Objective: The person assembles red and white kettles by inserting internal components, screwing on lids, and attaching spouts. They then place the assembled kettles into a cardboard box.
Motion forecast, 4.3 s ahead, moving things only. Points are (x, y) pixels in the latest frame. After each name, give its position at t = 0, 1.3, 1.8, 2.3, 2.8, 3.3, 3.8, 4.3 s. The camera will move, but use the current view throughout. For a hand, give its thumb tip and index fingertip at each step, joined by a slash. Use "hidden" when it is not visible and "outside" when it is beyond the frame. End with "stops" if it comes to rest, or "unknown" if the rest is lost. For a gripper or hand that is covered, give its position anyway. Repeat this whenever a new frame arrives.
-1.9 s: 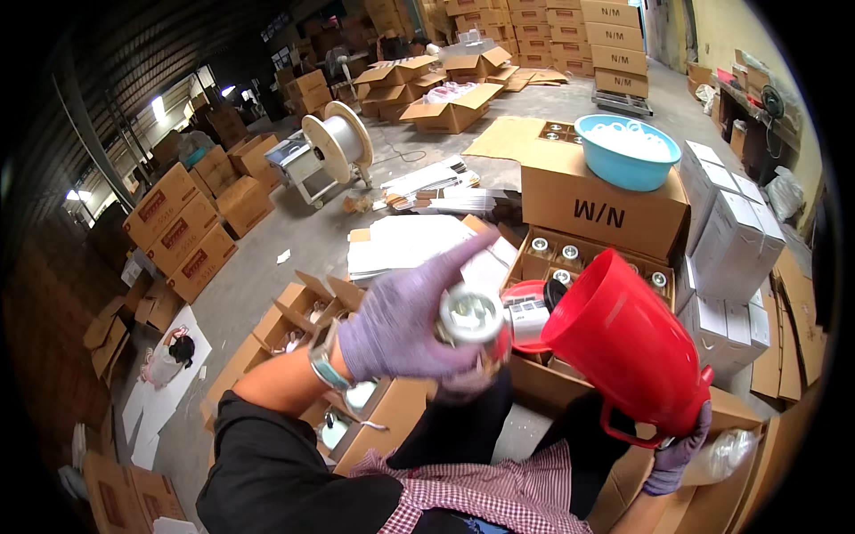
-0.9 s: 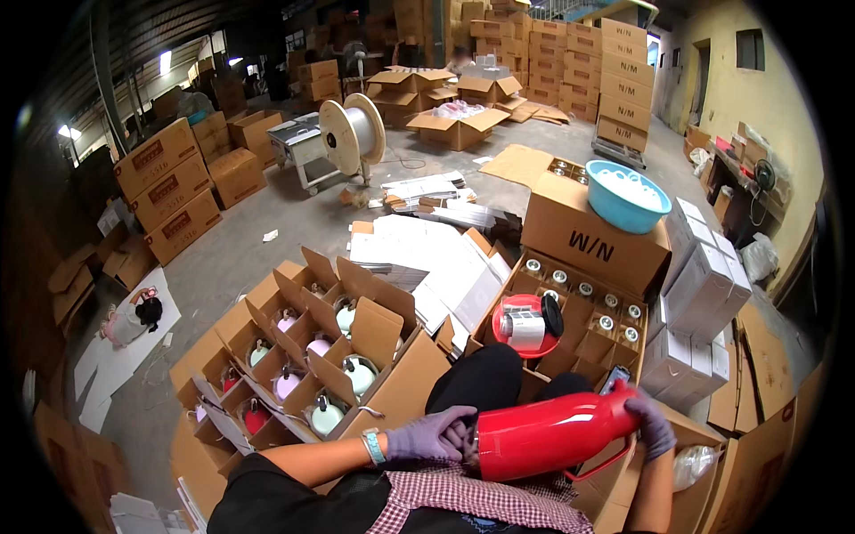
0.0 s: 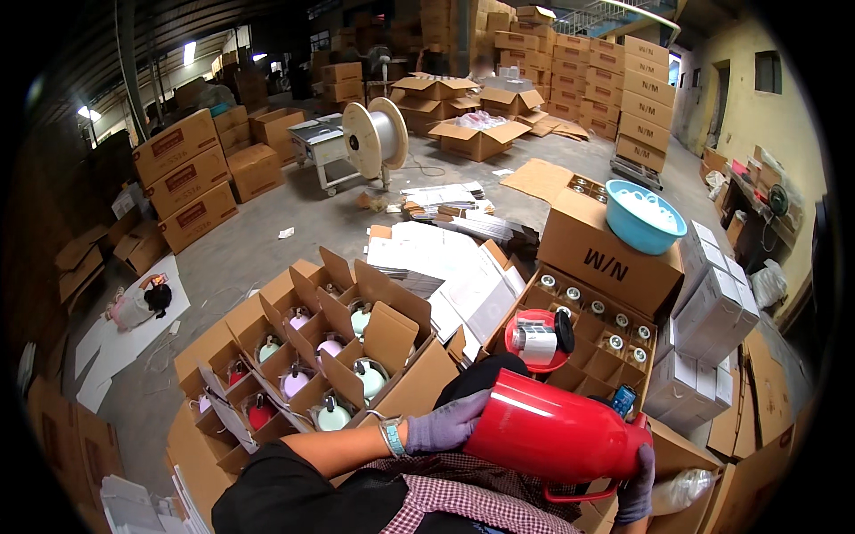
red kettle: (561, 433) (525, 431) (518, 417) (535, 418) (570, 403) (581, 384) stops
black round base cap: (565, 332) (565, 332) (565, 332) (565, 332) (565, 332) (555, 322) (580, 350) (585, 354)
left hand: (495, 424)/(514, 392) (432, 430)/(443, 398) (437, 388)/(433, 341) (442, 393)/(436, 367) (536, 404)/(532, 378) (554, 381)/(547, 372) (552, 346)/(558, 346) (548, 345)/(542, 356)
right hand: (648, 448)/(634, 423) (602, 443)/(594, 425) (580, 449)/(563, 430) (597, 453)/(598, 421) (570, 449)/(600, 416) (550, 343)/(557, 325) (600, 372)/(599, 352) (597, 387)/(581, 369)

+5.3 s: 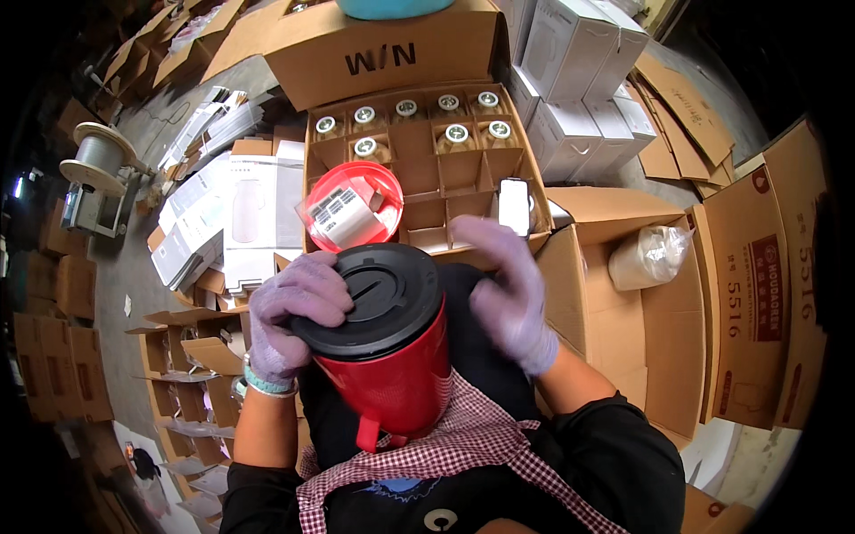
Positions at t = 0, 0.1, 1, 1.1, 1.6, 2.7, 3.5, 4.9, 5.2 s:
red kettle: (387, 367) (381, 386) (357, 424) (353, 407) (404, 382) (483, 411) (450, 424) (409, 334) (445, 371)
black round base cap: (370, 299) (357, 303) (332, 343) (337, 347) (365, 387) hidden (540, 389) (406, 267) (469, 305)
red-handled tightening tool: hidden hidden hidden hidden hidden hidden hidden (388, 170) (535, 217)
left hand: (312, 341)/(336, 319) (317, 362)/(343, 309) (319, 296)/(355, 247) (292, 268)/(324, 258) (394, 270)/(388, 249) (430, 435)/(436, 409) (421, 444)/(414, 413) (368, 400)/(374, 359) (371, 414)/(407, 371)
right hand: (464, 294)/(462, 234) (398, 360)/(381, 298) (389, 397)/(363, 337) (404, 506)/(362, 473) (440, 417)/(402, 381) (556, 306)/(519, 305) (512, 421)/(468, 343) (394, 189)/(400, 173) (517, 251)/(480, 207)

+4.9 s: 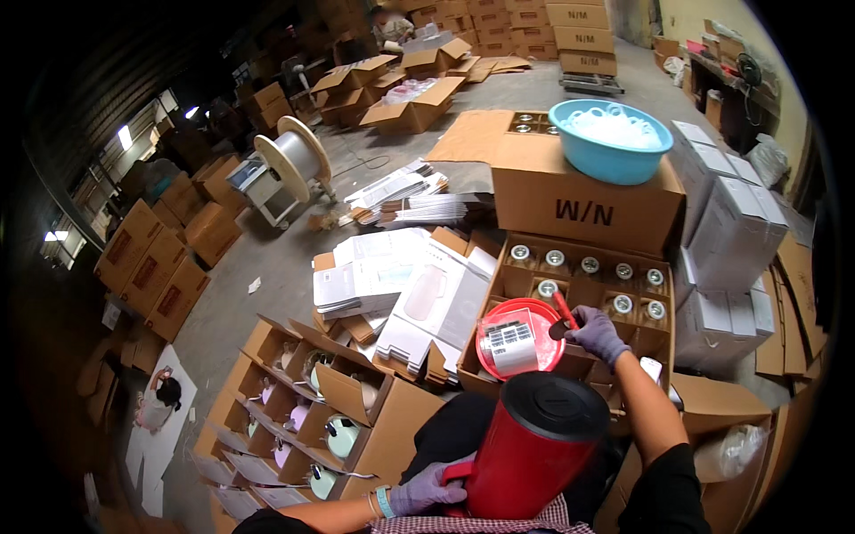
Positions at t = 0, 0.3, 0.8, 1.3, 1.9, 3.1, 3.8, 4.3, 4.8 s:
red kettle: (528, 457) (542, 494) (519, 531) (555, 522) (528, 461) (537, 450) (537, 457) (536, 455) (492, 442)
black round base cap: (554, 406) (589, 452) (574, 516) (625, 500) (558, 384) (563, 400) (560, 405) (559, 402) (506, 367)
red-handled tightening tool: (565, 318) (671, 404) outside (651, 486) (562, 339) hidden hidden hidden hidden
small label sticker: hidden hidden hidden hidden hidden (515, 323) (548, 387) (544, 391) hidden
left hand: (469, 491)/(486, 463) (474, 501)/(510, 483) (481, 519)/(523, 500) outside/(502, 525) (471, 520)/(480, 495) (501, 360)/(501, 336) (528, 377)/(535, 369) (529, 376)/(543, 372) (467, 352)/(495, 357)
right hand: (564, 336)/(572, 324) (653, 423)/(644, 388) outside (640, 499)/(657, 489) (559, 334)/(565, 333) (529, 325)/(528, 321) (557, 380)/(551, 383) (548, 385)/(556, 369) (648, 444)/(660, 431)

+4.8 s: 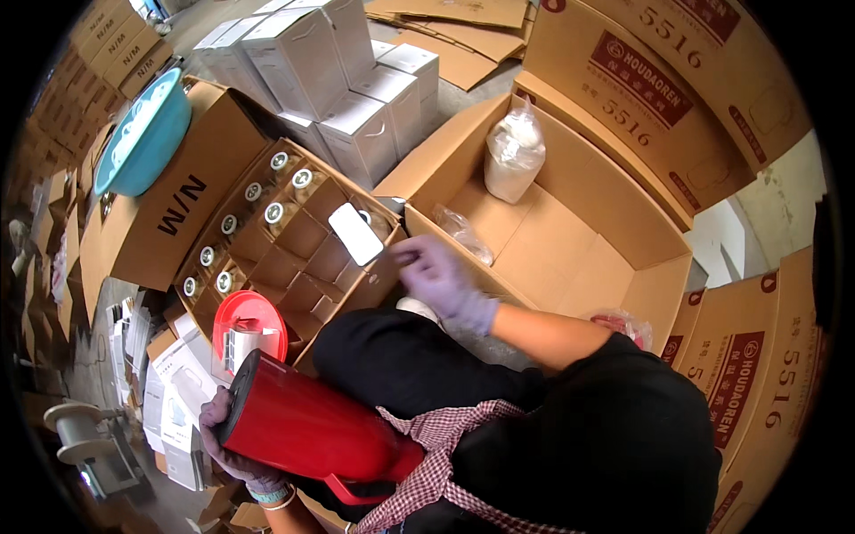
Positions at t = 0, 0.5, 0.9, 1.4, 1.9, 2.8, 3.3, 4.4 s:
red kettle: (318, 430) (322, 440) (336, 422) (318, 449) (318, 449) (318, 449) (318, 449) hidden
black round base cap: (238, 396) (249, 402) (256, 386) (228, 454) (228, 454) (228, 454) (228, 454) hidden
clear plastic bag: (514, 150) (512, 143) (499, 111) (62, 243) (106, 362) (224, 384) (317, 410) hidden
left hand: (207, 432)/(223, 405) (230, 432)/(240, 422) (233, 412)/(249, 400) (290, 487)/(146, 409) (137, 361)/(129, 355) (244, 410)/(241, 410) (412, 494)/(403, 485) unknown
right hand: (406, 267)/(399, 250) (495, 153)/(501, 131) (496, 115)/(486, 86) unknown

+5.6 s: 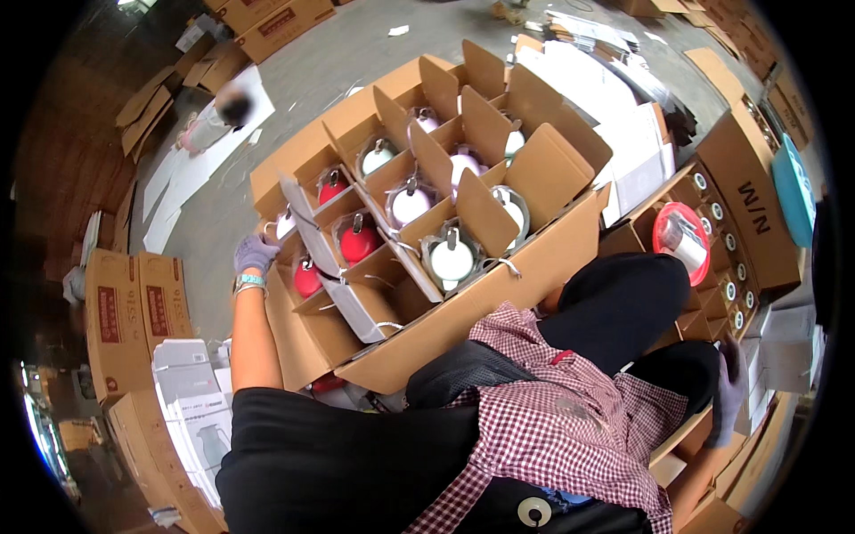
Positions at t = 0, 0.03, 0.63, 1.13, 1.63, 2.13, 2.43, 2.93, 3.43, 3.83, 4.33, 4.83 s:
white kettle: (680, 473) (680, 473) (680, 473) (680, 473) (680, 473) (662, 472) (664, 475) (686, 448) (687, 371) (692, 371) (699, 352) (682, 364)
black round base cap: hidden hidden hidden hidden hidden hidden hidden (659, 411) hidden hidden hidden (625, 290)
left hand: (290, 245)/(277, 247) (289, 255)/(277, 260) (354, 137)/(347, 140) (463, 76)/(455, 68) (472, 3)/outside (583, 157)/(596, 126) (595, 208)/(607, 170) (663, 478)/(762, 414) (662, 338)/(676, 270) (689, 296)/(695, 253) (670, 334)/(679, 263) (630, 415)/(727, 259)
right hand: (718, 356)/(725, 334) (719, 363)/(726, 343) (714, 497)/(718, 493) outside outside (669, 479)/(689, 486) (676, 496)/(686, 498) (695, 485)/(698, 461) (717, 433)/(741, 405) (735, 434)/(739, 399) (734, 435)/(744, 402) (727, 406)/(732, 375)

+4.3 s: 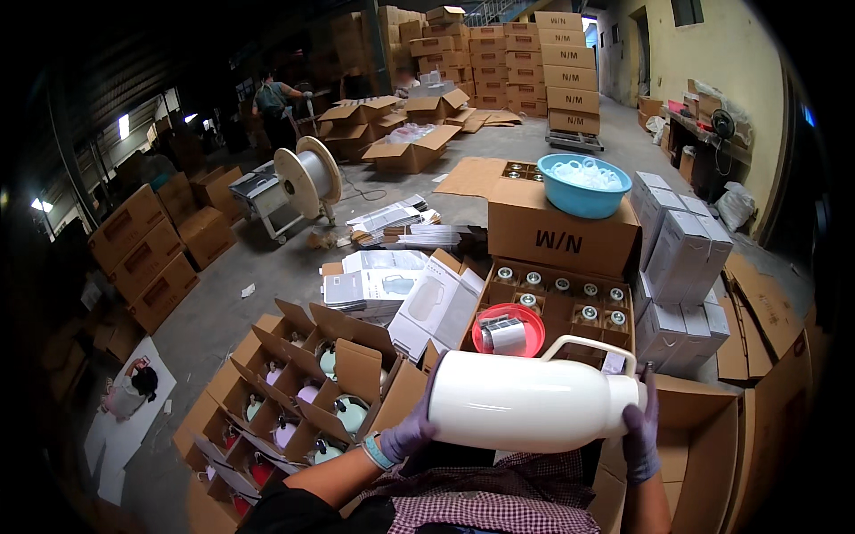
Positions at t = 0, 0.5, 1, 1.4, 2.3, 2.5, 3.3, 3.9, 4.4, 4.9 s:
white kettle: (532, 400) (516, 422) (515, 416) (520, 415) (689, 393) (686, 400) (679, 378) (615, 436) (566, 439) (557, 426)
black round base cap: hidden (439, 412) (433, 418) hidden hidden hidden hidden (537, 329) stops
silver glass liner: (588, 315) (588, 315) (588, 315) (588, 315) (588, 315) (588, 315) (584, 277) (503, 452) (489, 446) hidden
left hand: (428, 422)/(458, 367) (438, 484)/(430, 352) (440, 484)/(414, 363) (403, 407)/(435, 365) (525, 356)/(526, 338) (565, 318)/(559, 316) (573, 288)/(573, 215) (504, 476)/(526, 386) (499, 452)/(496, 426) (499, 434)/(501, 397)
right hand: (628, 407)/(627, 376) (601, 400)/(592, 379) (611, 386)/(599, 364) (623, 386)/(630, 352) (720, 443)/(734, 430) (718, 448)/(726, 442) (727, 427)/(727, 412) (718, 401)/(713, 363) (644, 395)/(625, 401) (641, 418)/(619, 410)

